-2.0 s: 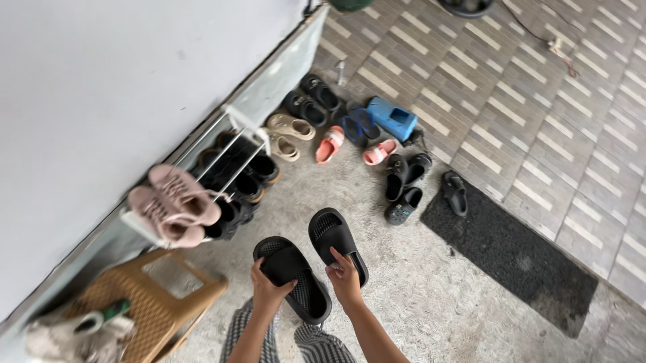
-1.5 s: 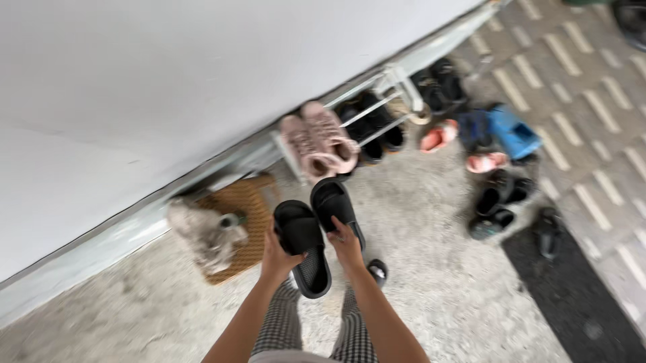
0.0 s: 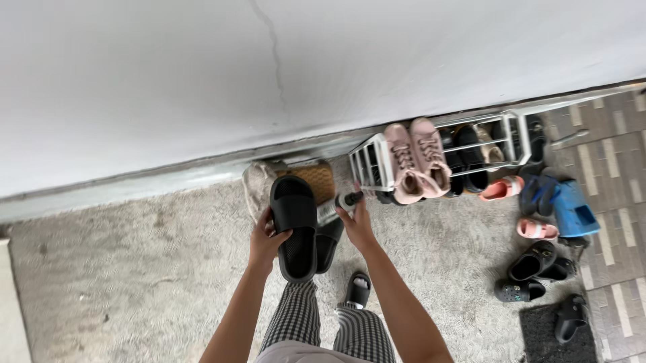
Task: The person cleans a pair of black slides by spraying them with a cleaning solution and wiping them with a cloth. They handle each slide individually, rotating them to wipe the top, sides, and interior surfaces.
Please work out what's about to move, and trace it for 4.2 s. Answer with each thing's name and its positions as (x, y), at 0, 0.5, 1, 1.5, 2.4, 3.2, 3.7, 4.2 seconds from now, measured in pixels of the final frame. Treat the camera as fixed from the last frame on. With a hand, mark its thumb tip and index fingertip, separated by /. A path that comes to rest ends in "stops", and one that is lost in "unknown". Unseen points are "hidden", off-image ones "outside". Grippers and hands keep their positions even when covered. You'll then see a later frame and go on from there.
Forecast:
black slide sandal: (295, 227) (394, 233) (472, 262) (473, 253) (485, 298) (481, 324) (499, 310) (495, 333)
spray bottle: (337, 206) (455, 281) (526, 349) outside outside outside outside outside
left hand: (289, 233)/(269, 209) (386, 236)/(375, 196) (465, 274)/(457, 222) (478, 268)/(445, 208) (473, 322)/(491, 261) (470, 340)/(491, 281) (502, 321)/(479, 260) (481, 347)/(467, 291)
right hand: (336, 205)/(357, 179) (439, 248)/(476, 224) (497, 306)/(528, 292) (493, 335)/(529, 332) (501, 360)/(541, 358) outside outside outside

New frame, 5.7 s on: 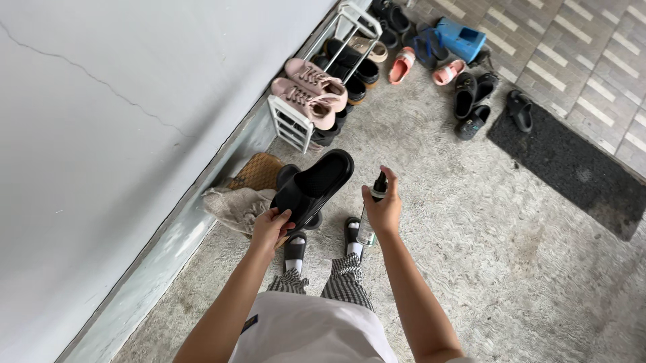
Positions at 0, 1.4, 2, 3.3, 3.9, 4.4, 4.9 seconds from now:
black slide sandal: (313, 188) (222, 197) (234, 190) (337, 155) (360, 153) (342, 164) (356, 161)
spray bottle: (371, 212) (254, 172) stops
crumpled grey-beige cloth: (252, 210) (264, 213) (273, 217) (346, 179) (376, 174) (375, 171) (357, 193)
left hand: (288, 211)/(288, 213) (213, 221)/(215, 226) (220, 215)/(221, 219) (325, 188)/(320, 184) (347, 187)/(345, 178) (338, 185)/(337, 180) (341, 174)/(343, 161)
right hand: (364, 188)/(382, 171) (269, 224)/(266, 214) (291, 227)/(288, 218) (341, 186)/(367, 155) (371, 171)/(392, 160) (374, 164)/(386, 159) (356, 200)/(370, 174)

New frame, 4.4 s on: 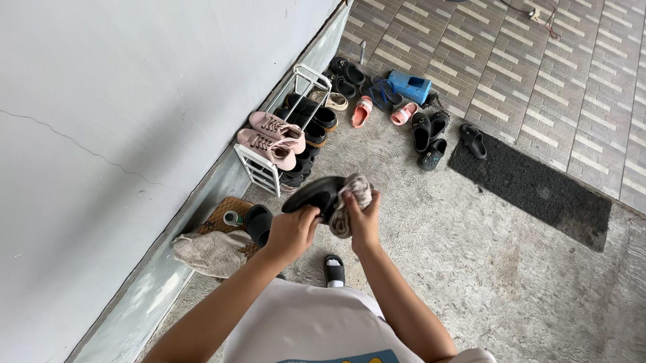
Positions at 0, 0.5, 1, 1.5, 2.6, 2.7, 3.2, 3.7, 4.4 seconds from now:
black slide sandal: (319, 197) (331, 193) (328, 208) (327, 214) (323, 217) (322, 218) (336, 236) (319, 225) (317, 226)
crumpled grey-beige cloth: (350, 200) (336, 223) (348, 230) (343, 217) (348, 204) (346, 207) (361, 193) (338, 220) (332, 218)
left hand: (318, 217)/(316, 213) (318, 206)/(319, 194) (324, 235)/(313, 188) (327, 221)/(318, 193) (326, 224)/(311, 192) (327, 227)/(312, 194) (344, 250)/(327, 215) (324, 226)/(310, 203) (320, 229)/(306, 204)
right hand: (349, 194)/(360, 188) (337, 231)/(347, 204) (353, 225)/(354, 214) (348, 220)/(356, 191) (334, 222)/(338, 206) (335, 217)/(349, 192) (355, 187)/(360, 182) (336, 227)/(339, 215) (329, 220)/(329, 209)

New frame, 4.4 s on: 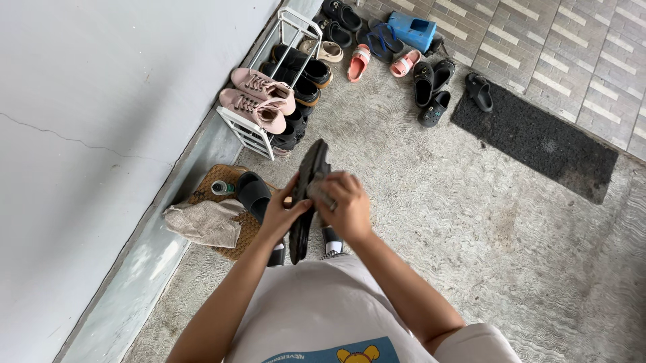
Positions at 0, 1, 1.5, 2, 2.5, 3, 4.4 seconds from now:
black slide sandal: (307, 200) (302, 194) (307, 194) (311, 199) (304, 205) (293, 189) (301, 183)
crumpled grey-beige cloth: (322, 194) (316, 203) (334, 198) (343, 184) (335, 197) (313, 194) (334, 189)
left hand: (310, 204)/(296, 175) (305, 207)/(290, 166) (306, 207)/(299, 176) (301, 214)/(301, 178) (294, 225)/(301, 187) (302, 194)/(276, 177) (319, 195)/(277, 167)
right hand: (318, 196)/(319, 185) (314, 214)/(315, 198) (333, 185)/(335, 185) (341, 172)/(346, 170) (332, 183)/(333, 179) (310, 196)/(316, 184) (329, 184)/(340, 171)

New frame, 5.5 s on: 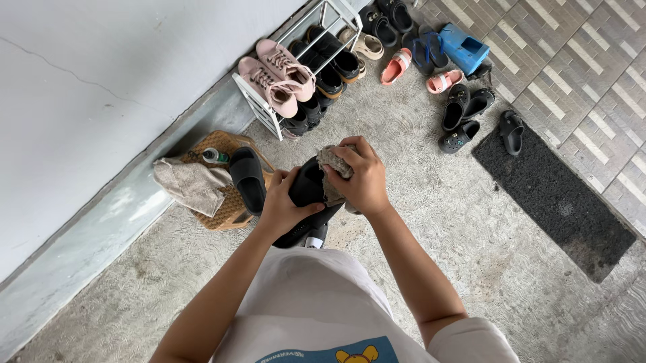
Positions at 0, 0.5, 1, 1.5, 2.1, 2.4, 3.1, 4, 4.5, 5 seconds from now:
black slide sandal: (308, 196) (298, 191) (297, 193) (281, 176) (288, 180) (295, 189) (256, 155) (277, 161) (283, 157) (269, 150)
crumpled grey-beige cloth: (334, 168) (329, 187) (322, 176) (314, 183) (331, 179) (323, 174) (300, 199) (315, 180) (324, 187) (328, 183)
left hand: (323, 208)/(298, 166) (297, 177)/(291, 164) (306, 216)/(294, 166) (280, 170)/(264, 146) (304, 194)/(273, 144) (303, 212)/(300, 160) (239, 146)/(235, 136) (268, 159)/(259, 139) (276, 164)/(265, 138) (242, 150)/(247, 141)
right hand: (328, 169)/(335, 153) (328, 187)/(336, 173) (319, 183)/(321, 163) (313, 180)/(321, 169) (329, 171)/(337, 161) (318, 176)/(317, 159) (294, 204)/(302, 188) (310, 186)/(321, 166) (313, 193)/(330, 170) (318, 189)/(334, 166)

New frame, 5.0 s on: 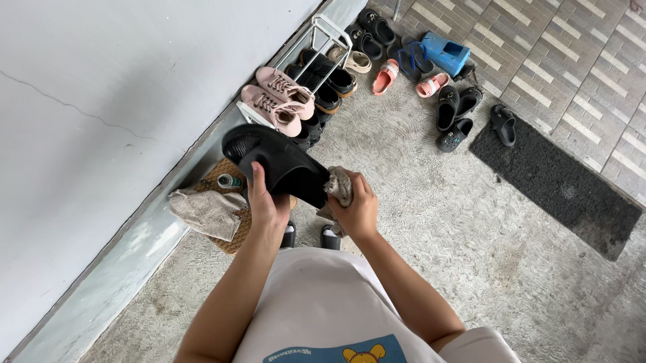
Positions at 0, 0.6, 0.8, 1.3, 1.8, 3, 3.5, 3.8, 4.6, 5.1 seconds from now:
black slide sandal: (279, 165) (297, 185) (309, 182) (311, 186) (315, 194) (323, 202) (313, 181) (315, 181) (318, 200) (323, 197)
crumpled grey-beige cloth: (338, 190) (335, 177) (358, 167) (335, 180) (342, 173) (353, 163) (341, 216) (351, 185) (328, 185) (339, 178)
left hand: (255, 168)/(256, 160) (300, 181)/(296, 165) (305, 176)/(297, 161) (297, 171)/(295, 165) (307, 183)/(300, 171) (308, 191)/(306, 183) (313, 200)/(293, 163) (317, 214)/(296, 159) (323, 224)/(304, 171) (325, 224)/(310, 173)
right hand: (329, 196)/(342, 173) (331, 198)/(336, 163) (347, 170)/(363, 150) (335, 193)/(338, 172) (352, 173)/(349, 151) (353, 158)/(357, 150) (340, 200)/(340, 197) (361, 199)/(353, 169) (339, 204)/(324, 182) (333, 191)/(340, 170)

